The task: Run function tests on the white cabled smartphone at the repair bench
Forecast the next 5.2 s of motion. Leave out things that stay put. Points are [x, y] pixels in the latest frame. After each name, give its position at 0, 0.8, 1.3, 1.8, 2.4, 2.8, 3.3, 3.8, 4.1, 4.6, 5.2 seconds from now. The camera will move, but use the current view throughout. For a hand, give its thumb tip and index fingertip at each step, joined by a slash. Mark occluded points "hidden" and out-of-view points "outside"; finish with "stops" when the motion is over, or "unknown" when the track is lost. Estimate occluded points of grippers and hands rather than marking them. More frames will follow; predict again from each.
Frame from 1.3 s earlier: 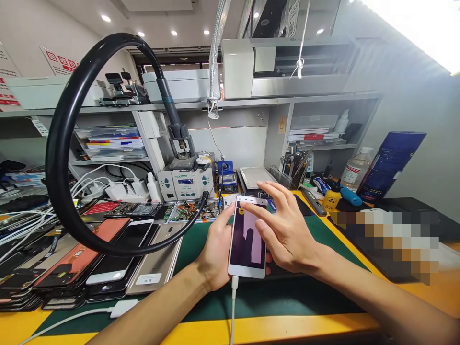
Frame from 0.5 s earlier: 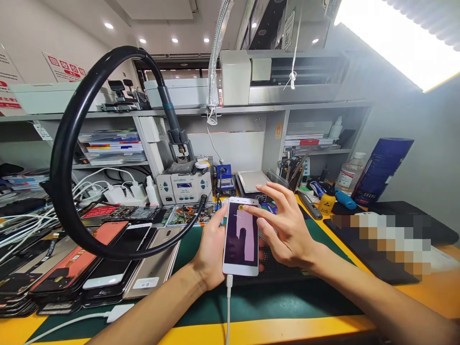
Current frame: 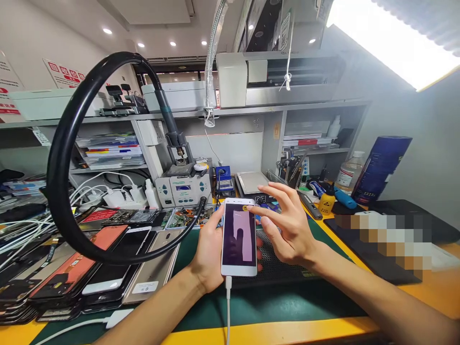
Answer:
white smartphone with charging cable: [239, 238] [239, 236] [238, 235] [237, 233] [235, 231] [234, 229] [233, 228] [231, 227] stops
left hand: [227, 207]/[258, 228] [226, 207]/[256, 223] [225, 206]/[255, 217] [224, 205]/[255, 213] [222, 203]/[252, 209] [220, 202]/[249, 207] [218, 201]/[247, 206] [217, 200]/[248, 205] [216, 199]/[247, 203] stops
right hand: [266, 220]/[251, 210] [267, 226]/[249, 217] [267, 234]/[249, 225] [266, 239]/[247, 231] [265, 243]/[248, 236] [263, 246]/[246, 238] [263, 249]/[245, 241] [263, 253]/[244, 245] [263, 255]/[243, 248] [263, 259]/[243, 252] [263, 261]/[242, 252]

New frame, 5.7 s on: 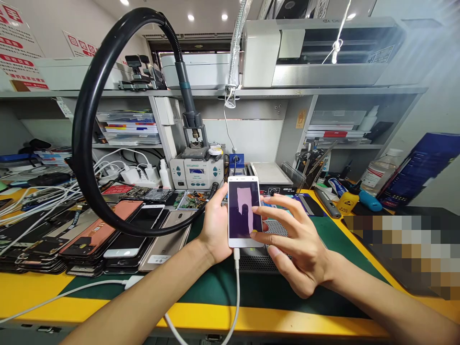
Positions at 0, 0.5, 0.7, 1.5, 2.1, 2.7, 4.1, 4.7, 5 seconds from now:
right hand: [276, 252]/[255, 241] [274, 251]/[253, 240] [274, 250]/[253, 239] [275, 243]/[253, 232] [274, 240]/[253, 228] [273, 236]/[254, 223] [272, 226]/[253, 213] [272, 222]/[254, 209] [272, 219]/[254, 207]

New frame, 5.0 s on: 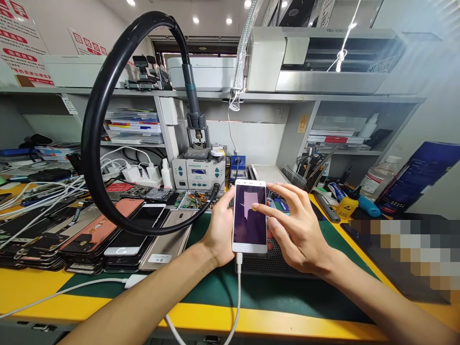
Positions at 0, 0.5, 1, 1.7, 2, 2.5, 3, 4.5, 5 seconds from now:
left hand: [236, 188]/[271, 198] [237, 187]/[269, 199] [237, 188]/[269, 200] [238, 188]/[270, 207] [237, 187]/[267, 208] [238, 189]/[269, 199] stops
right hand: [274, 221]/[257, 209] [273, 217]/[257, 205] [273, 213]/[257, 200] [274, 207]/[257, 194] [272, 207]/[255, 195] [267, 208]/[250, 196] [265, 208]/[250, 196] [269, 217]/[251, 207] [270, 222]/[252, 213]

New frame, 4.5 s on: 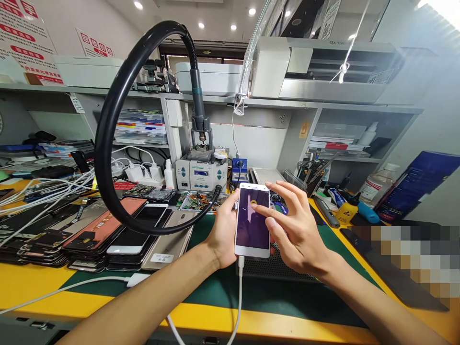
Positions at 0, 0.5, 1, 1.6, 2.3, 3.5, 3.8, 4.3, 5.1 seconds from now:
right hand: [272, 220]/[254, 209] [272, 225]/[255, 215] [273, 230]/[255, 221] [273, 214]/[258, 201] [269, 217]/[254, 201] [269, 226]/[252, 216] [270, 231]/[253, 221] [270, 238]/[253, 230] [270, 222]/[253, 209]

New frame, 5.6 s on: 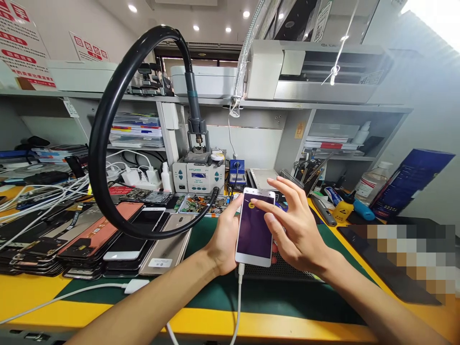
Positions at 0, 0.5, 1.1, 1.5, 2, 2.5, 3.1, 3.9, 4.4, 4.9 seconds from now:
white smartphone with charging cable: [256, 227] [254, 227] [253, 224] [252, 223] [252, 223] [253, 224] [253, 224] [255, 226] [252, 223] [249, 221]
left hand: [245, 196]/[276, 209] [244, 196]/[274, 208] [241, 194]/[271, 206] [241, 193]/[270, 203] [240, 193]/[271, 212] [242, 194]/[270, 214] [241, 194]/[271, 204] [243, 196]/[273, 206] [240, 194]/[270, 204] [238, 193]/[265, 201]
right hand: [270, 217]/[254, 203] [271, 227]/[253, 216] [274, 245]/[254, 238] [277, 245]/[258, 239] [282, 226]/[266, 218] [279, 220]/[264, 209] [274, 243]/[259, 238] [270, 226]/[258, 210] [272, 237]/[257, 228] [259, 248]/[245, 236]

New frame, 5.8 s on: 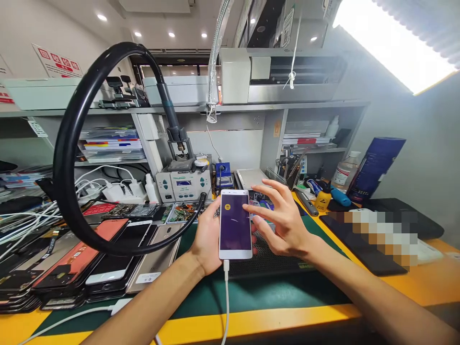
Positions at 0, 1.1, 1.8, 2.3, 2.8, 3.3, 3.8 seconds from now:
right hand: [257, 219]/[245, 210] [248, 226]/[234, 215] [241, 226]/[228, 213] [258, 218]/[246, 211] [243, 240]/[228, 230] [258, 216]/[244, 208] [240, 248]/[226, 238]

